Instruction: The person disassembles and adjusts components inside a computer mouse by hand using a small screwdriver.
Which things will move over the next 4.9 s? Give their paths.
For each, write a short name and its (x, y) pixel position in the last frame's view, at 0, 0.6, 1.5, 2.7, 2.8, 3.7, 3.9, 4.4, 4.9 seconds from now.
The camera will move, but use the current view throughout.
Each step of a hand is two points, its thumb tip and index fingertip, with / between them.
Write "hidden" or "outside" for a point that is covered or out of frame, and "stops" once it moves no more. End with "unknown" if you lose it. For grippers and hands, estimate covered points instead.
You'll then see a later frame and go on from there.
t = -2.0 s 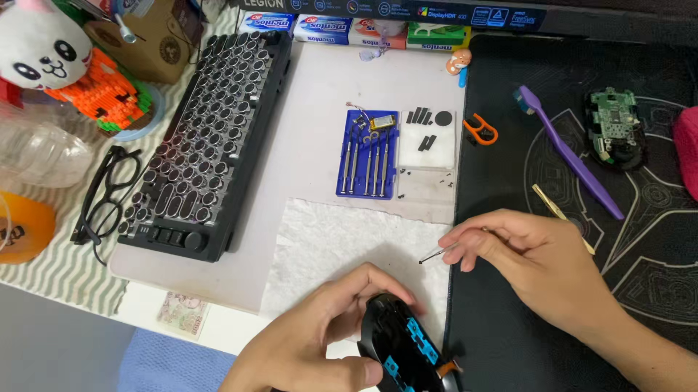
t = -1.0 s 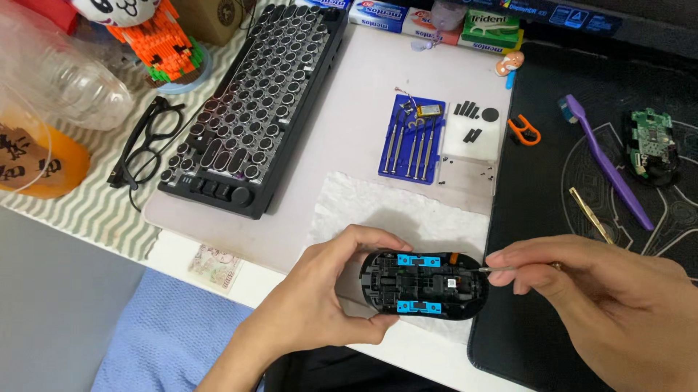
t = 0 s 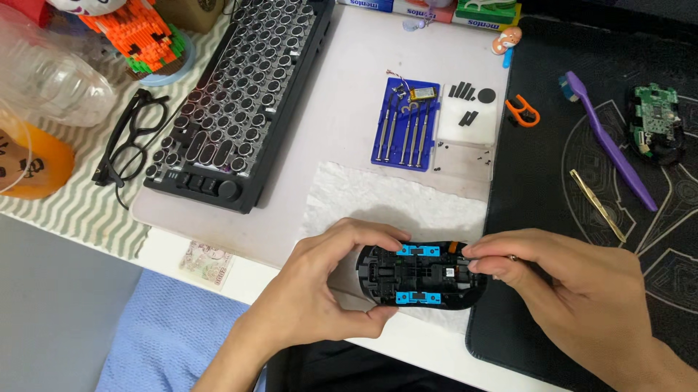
small silver screwdriver: (491, 259) (486, 260) (485, 262) (483, 263) (483, 263) (481, 262) (482, 260) (467, 258) (470, 251)
right hand: (486, 259)/(472, 256) (482, 264)/(469, 256) (482, 263)/(469, 257) (480, 263)/(468, 257) (480, 265)/(469, 257) (467, 264)/(465, 272) (457, 264)/(484, 267) (474, 267)/(482, 264) (474, 263)/(504, 280)

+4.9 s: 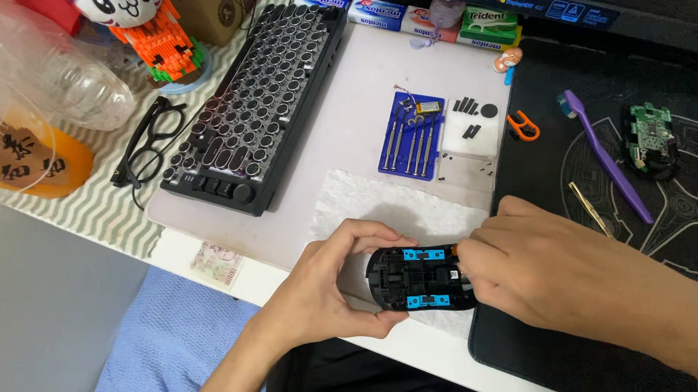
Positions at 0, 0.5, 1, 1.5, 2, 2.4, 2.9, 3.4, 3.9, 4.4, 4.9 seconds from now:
black mouse shell with blue parts: (425, 278) (425, 278) (440, 290) (437, 288) (429, 277) (425, 271) (438, 276) (437, 264) (439, 268) stops
small silver screwdriver: (472, 254) (475, 246) (479, 236) (490, 249) (631, 256) outside (502, 148) (490, 146) (480, 163) (477, 165) (495, 155)
left hand: (401, 319)/(394, 242) (400, 320)/(392, 244) (404, 308)/(419, 273) (406, 308)/(414, 276) unknown
right hand: (476, 267)/(505, 284) (473, 272)/(496, 278) (493, 241)/(513, 239) (475, 260)/(479, 255) (658, 255)/(660, 253) outside (506, 144)/(515, 139) (486, 151)/(502, 147) (480, 164)/(493, 158) (473, 169)/(486, 163) (496, 156)/(508, 149)

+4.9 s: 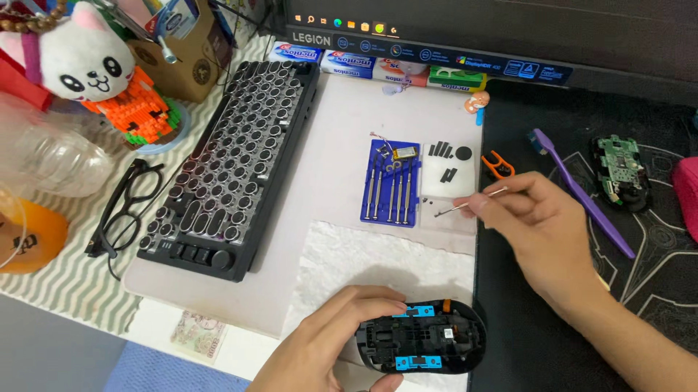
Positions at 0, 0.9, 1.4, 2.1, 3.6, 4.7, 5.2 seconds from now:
black mouse shell with blue parts: (421, 338) (414, 353) (419, 355) (422, 357) (409, 344) (410, 331) (406, 337)
small silver screwdriver: (471, 201) (455, 264) (461, 273) (470, 313) (458, 323) (504, 266) (505, 265)
left hand: (404, 372)/(406, 309) (407, 321)/(412, 296) (409, 317)/(411, 307) (401, 325)/(403, 312) outside/(399, 299) (409, 372)/(403, 300) (403, 375)/(397, 306)
right hand: (472, 203)/(483, 195) (468, 259)/(468, 254) (466, 276)/(476, 267) (455, 319)/(467, 291) (450, 335)/(452, 313) (505, 257)/(514, 260) (507, 256)/(516, 254)

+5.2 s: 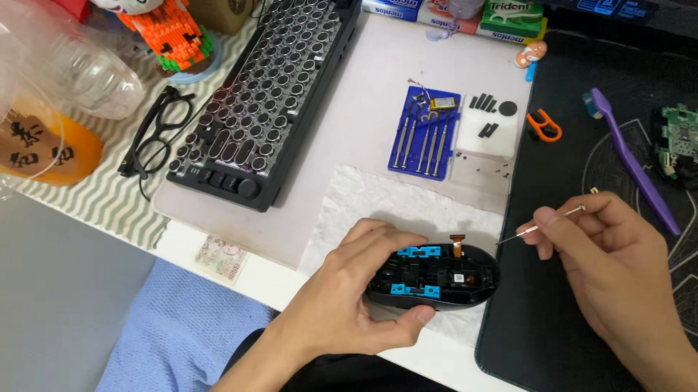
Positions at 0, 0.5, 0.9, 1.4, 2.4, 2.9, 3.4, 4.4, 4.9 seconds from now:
small silver screwdriver: (540, 225) (540, 226) (552, 237) (476, 282) (472, 301) (480, 306) (473, 304) (479, 302) (502, 283)
left hand: (424, 311)/(425, 246) (425, 312)/(425, 246) (427, 311)/(427, 243) (431, 310)/(429, 244) (433, 319)/(432, 250) (432, 318)/(432, 250) (435, 321)/(435, 251) (433, 321)/(435, 254) (426, 314)/(435, 251)
right hand: (544, 216)/(554, 215) (543, 216)/(552, 216) (544, 237)/(548, 238) (469, 282)/(467, 273) (463, 301)/(458, 293) (474, 309)/(466, 290) (463, 303)/(462, 290) (480, 315)/(460, 292) (494, 279)/(490, 272)

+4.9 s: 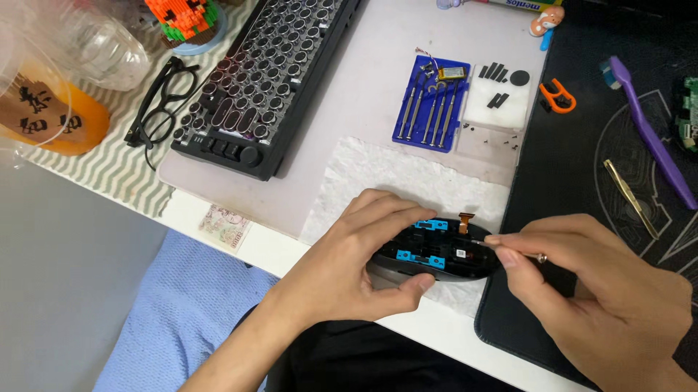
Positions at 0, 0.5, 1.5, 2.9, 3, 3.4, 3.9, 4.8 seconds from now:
small silver screwdriver: (508, 249) (506, 247) (541, 274) (478, 273) (480, 273) (480, 271) (545, 280) (555, 282)
left hand: (429, 278)/(439, 215) (416, 279)/(436, 217) (424, 277)/(429, 215) (427, 296)/(432, 203) (426, 295)/(429, 200) (426, 293)/(425, 195) (415, 296)/(427, 194) (422, 297)/(426, 195)
right hand: (501, 245)/(497, 238) (500, 242)/(502, 241) (552, 271)/(547, 271) (476, 286)/(466, 259) (473, 277)/(467, 265) (475, 266)/(472, 267) (550, 281)/(531, 266) (528, 275)/(546, 276)

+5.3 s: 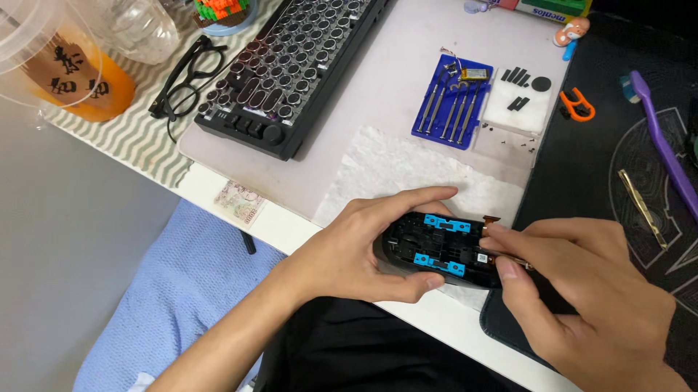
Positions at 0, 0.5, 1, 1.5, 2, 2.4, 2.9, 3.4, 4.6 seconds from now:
small silver screwdriver: (505, 257) (496, 264) (498, 261) (499, 259) (494, 264) (491, 262) (493, 261) (523, 250) (546, 251)
right hand: (505, 253)/(494, 228) (492, 258)/(487, 242) (498, 261)/(482, 243) (498, 256)/(483, 242) (492, 256)/(487, 240) (491, 263)/(483, 240) (492, 260)/(480, 240) (524, 249)/(513, 232) (546, 240)/(543, 237)

